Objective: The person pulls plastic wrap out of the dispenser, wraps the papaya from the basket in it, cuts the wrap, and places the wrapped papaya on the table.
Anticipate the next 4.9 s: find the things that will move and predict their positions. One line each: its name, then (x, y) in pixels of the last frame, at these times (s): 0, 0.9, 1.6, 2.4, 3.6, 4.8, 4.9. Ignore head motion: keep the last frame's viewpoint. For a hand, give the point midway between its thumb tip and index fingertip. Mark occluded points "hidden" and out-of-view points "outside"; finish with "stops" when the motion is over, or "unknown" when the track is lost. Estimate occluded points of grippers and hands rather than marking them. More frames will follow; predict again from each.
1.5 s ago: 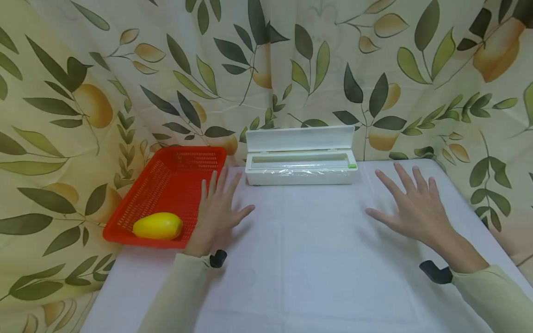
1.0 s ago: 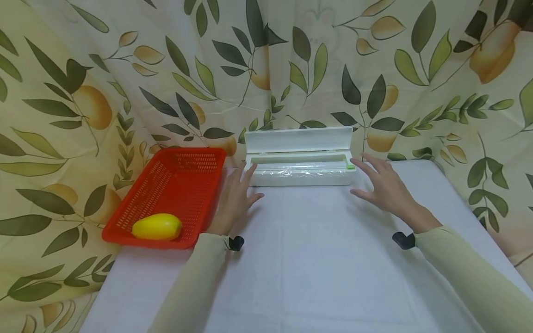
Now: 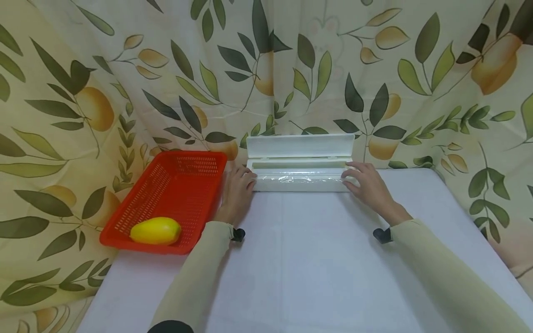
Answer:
clear plastic wrap sheet: (300, 177) (300, 173) (301, 167) (302, 164) (302, 157) (303, 153) (303, 152)
left hand: (266, 178) (264, 170) (263, 161) (264, 156) (262, 146) (260, 137) (260, 136)
right hand: (353, 181) (357, 170) (357, 161) (358, 155) (361, 143) (366, 134) (366, 133)

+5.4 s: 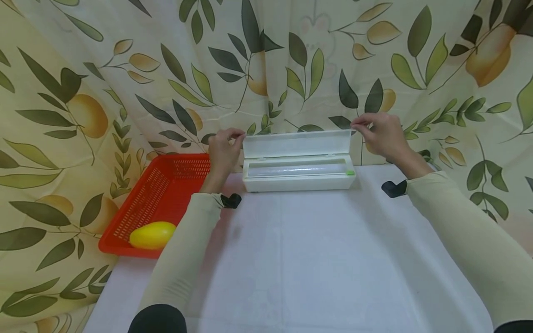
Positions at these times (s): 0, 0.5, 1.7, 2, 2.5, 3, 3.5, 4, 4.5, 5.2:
clear plastic wrap sheet: (298, 150) (298, 148) (298, 143) (298, 143) (298, 141) (299, 140) stops
left hand: (254, 133) (252, 131) (248, 121) (247, 119) (244, 117) (242, 114) (241, 111) (239, 110) (235, 108) (230, 109)
right hand: (362, 126) (363, 122) (367, 110) (369, 108) (372, 105) (378, 103) (383, 99) (389, 98) (396, 97) (403, 97)

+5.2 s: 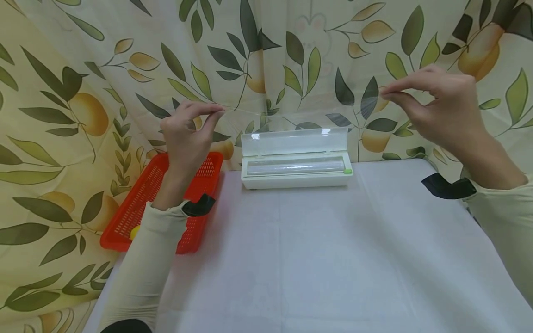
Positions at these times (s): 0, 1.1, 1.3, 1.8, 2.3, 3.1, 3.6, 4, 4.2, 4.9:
clear plastic wrap sheet: (300, 135) (303, 145) (303, 151) (304, 174) (302, 199) (301, 220) (300, 224) stops
left hand: (230, 106) (223, 122) (223, 129) (228, 175) (242, 228) (259, 260) (258, 270) (258, 274) stops
right hand: (396, 94) (418, 118) (422, 130) (419, 179) (396, 227) (376, 262) (368, 272) (369, 276) stops

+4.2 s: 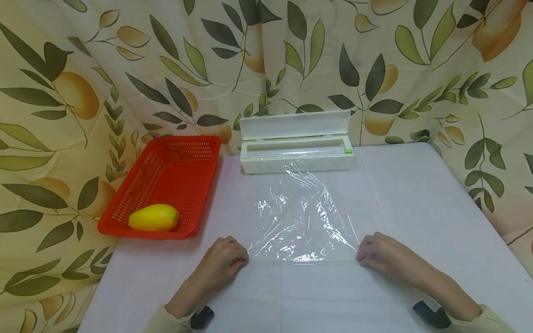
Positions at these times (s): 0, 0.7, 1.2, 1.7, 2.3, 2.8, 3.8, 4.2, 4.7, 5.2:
left hand: (258, 261) (258, 263) (258, 264) (253, 259) (246, 242) (205, 203) (177, 193) (178, 210) (173, 217) (173, 218)
right hand: (368, 263) (366, 265) (363, 252) stops

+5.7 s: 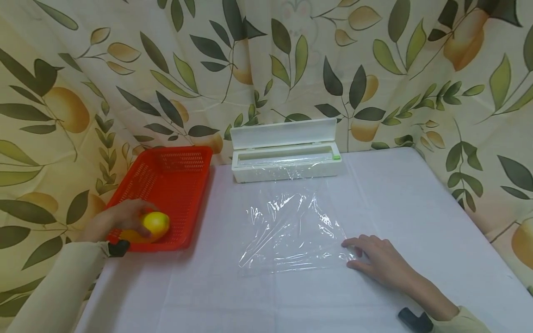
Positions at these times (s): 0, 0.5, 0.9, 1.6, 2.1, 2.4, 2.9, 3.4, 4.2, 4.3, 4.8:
yellow papaya: (147, 227) (148, 221) (143, 207) (139, 178) (160, 164) (183, 161) (229, 167) (269, 183) (288, 199) (290, 201) (294, 208)
left hand: (165, 224) (167, 216) (160, 201) (154, 173) (175, 162) (197, 158) (245, 166) (282, 183) (303, 199) (304, 201) (310, 206)

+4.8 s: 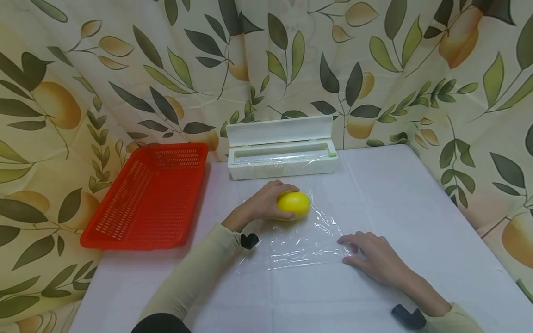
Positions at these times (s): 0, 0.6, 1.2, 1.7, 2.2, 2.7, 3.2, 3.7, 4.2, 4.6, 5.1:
left hand: (306, 203) (302, 205) (302, 205) (298, 206) (295, 211) (294, 209) (292, 209) (291, 210) (265, 243) (255, 269) (250, 266)

